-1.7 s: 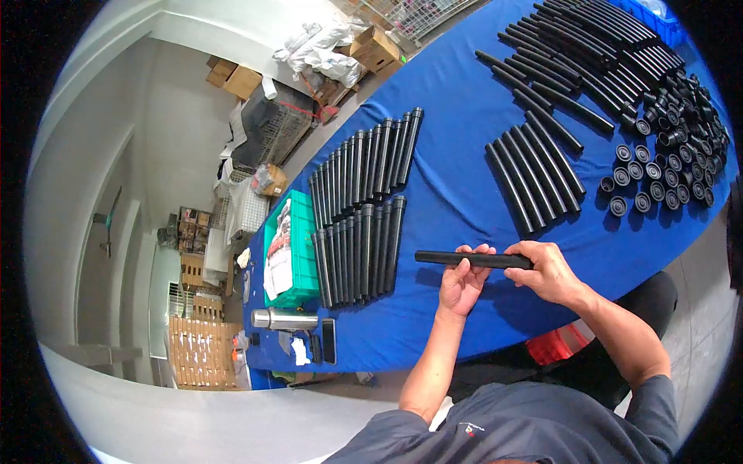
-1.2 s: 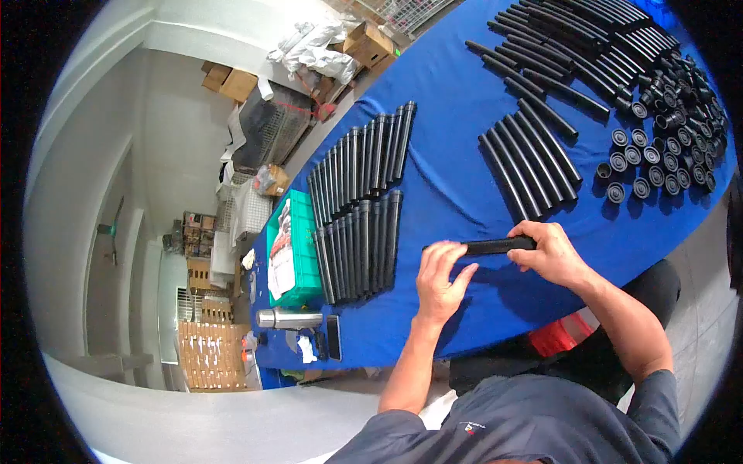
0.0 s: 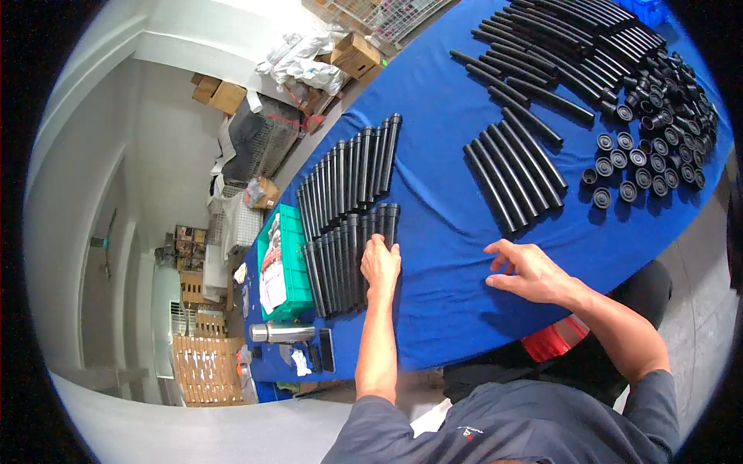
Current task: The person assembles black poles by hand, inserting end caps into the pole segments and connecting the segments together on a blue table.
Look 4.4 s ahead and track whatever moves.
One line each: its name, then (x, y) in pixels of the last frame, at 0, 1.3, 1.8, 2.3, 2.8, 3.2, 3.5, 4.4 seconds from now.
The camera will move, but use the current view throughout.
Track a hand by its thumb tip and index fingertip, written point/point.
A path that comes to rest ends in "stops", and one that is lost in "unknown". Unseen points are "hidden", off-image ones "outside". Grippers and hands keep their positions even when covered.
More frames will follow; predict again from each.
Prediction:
black pole segment: (491, 187) (479, 199) (476, 201) (458, 221) (456, 269) (456, 267) (453, 274) (478, 304)
left hand: (394, 245)/(380, 239) (480, 206)/(470, 189) (481, 209)/(473, 191) (458, 249)/(451, 222) (440, 286)/(442, 262) (442, 284)/(442, 265) (442, 288)/(442, 272) (462, 319)/(460, 302)
right hand: (492, 283)/(492, 252) (583, 179)/(593, 151) (582, 173)/(585, 158) (514, 267)/(514, 255) (519, 256)/(516, 232) (502, 277)/(506, 262) (488, 306)/(493, 287) (485, 318)/(469, 297)

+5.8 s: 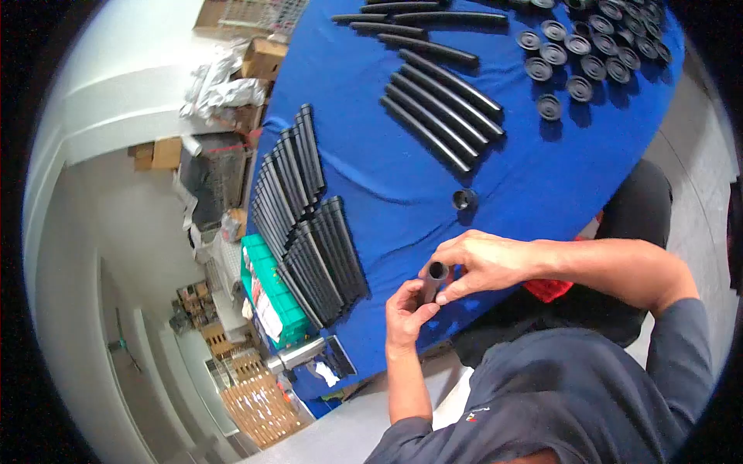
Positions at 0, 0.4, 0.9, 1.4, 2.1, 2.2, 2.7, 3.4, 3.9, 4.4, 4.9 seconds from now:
black pole segment: (432, 284) (418, 287) (429, 283) (435, 294) (429, 286) (400, 292) (427, 294) (426, 288) (388, 248) stops
black round end cap: (464, 200) (464, 200) (464, 200) (464, 200) (464, 200) (464, 200) (464, 200) (464, 200) (462, 200) (462, 220) (440, 221)
left hand: (435, 306)/(425, 287) (405, 297)/(422, 281) (434, 292)/(413, 280) (439, 304)/(423, 290) (428, 296)/(412, 283) (416, 294)/(401, 284) (407, 300)/(430, 273) (420, 300)/(427, 272) (407, 241)/(402, 225) (421, 242)/(412, 228) (405, 241)/(398, 230)
right hand: (449, 303)/(428, 278) (445, 290)/(430, 268) (448, 297)/(431, 275) (448, 306)/(435, 288) (445, 307)/(430, 272) (445, 309)/(423, 264) (450, 305)/(428, 284) (450, 302)/(435, 273) (478, 206)/(476, 196) (466, 228)/(466, 212) (440, 235)/(429, 215)

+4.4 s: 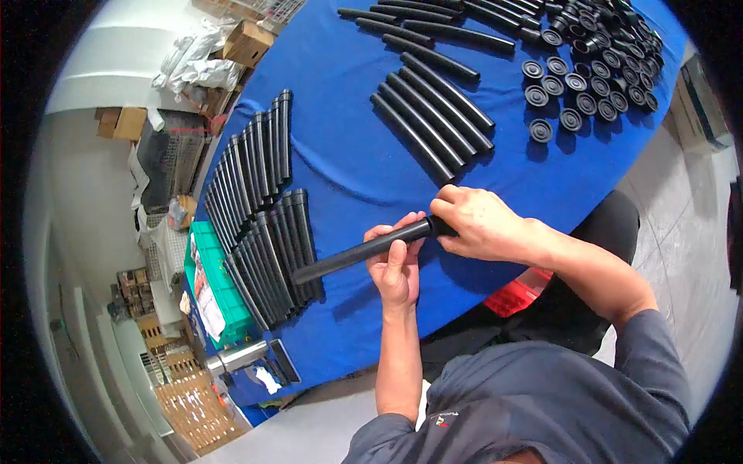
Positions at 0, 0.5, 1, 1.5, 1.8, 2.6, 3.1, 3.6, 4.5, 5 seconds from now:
black round end cap: (441, 225) (422, 223) (421, 223) (417, 228) (415, 230) (430, 222) (432, 224) (430, 220) (431, 226) (435, 227)
left hand: (399, 242)/(390, 227) (380, 240)/(373, 228) (376, 240)/(372, 228) (380, 241)/(376, 230) (380, 242)/(376, 231) (365, 238)/(359, 225) (370, 237)/(366, 226) (368, 240)/(359, 225) (361, 244)/(360, 231) (357, 247)/(355, 229)
right hand: (446, 233)/(448, 217) (422, 236)/(412, 215) (423, 238)/(411, 214) (420, 240)/(405, 218) (418, 244)/(404, 222) (420, 244)/(412, 216) (418, 239)/(411, 218) (415, 244)/(411, 219) (421, 245)/(414, 222) (427, 247)/(422, 225)

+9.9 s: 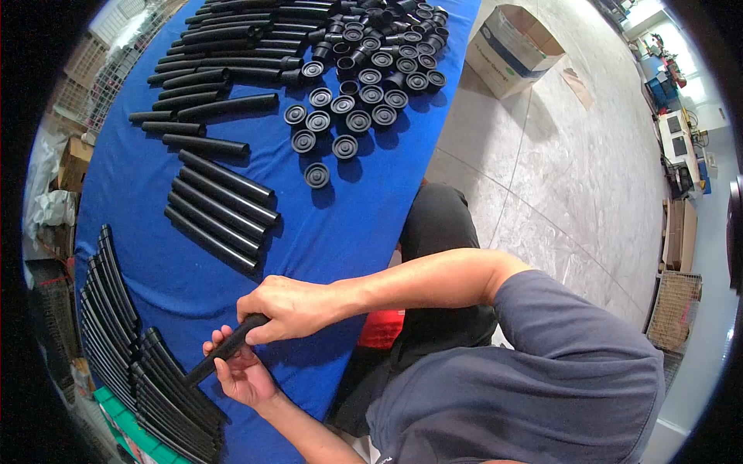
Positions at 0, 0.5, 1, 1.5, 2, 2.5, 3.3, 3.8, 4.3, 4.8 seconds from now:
right hand: (260, 340)/(250, 321) (252, 345)/(245, 320) (253, 344)/(243, 314) (256, 342)/(254, 322) (253, 345)/(246, 320) (258, 346)/(257, 321) (245, 341)/(242, 313) (255, 343)/(253, 321) stops

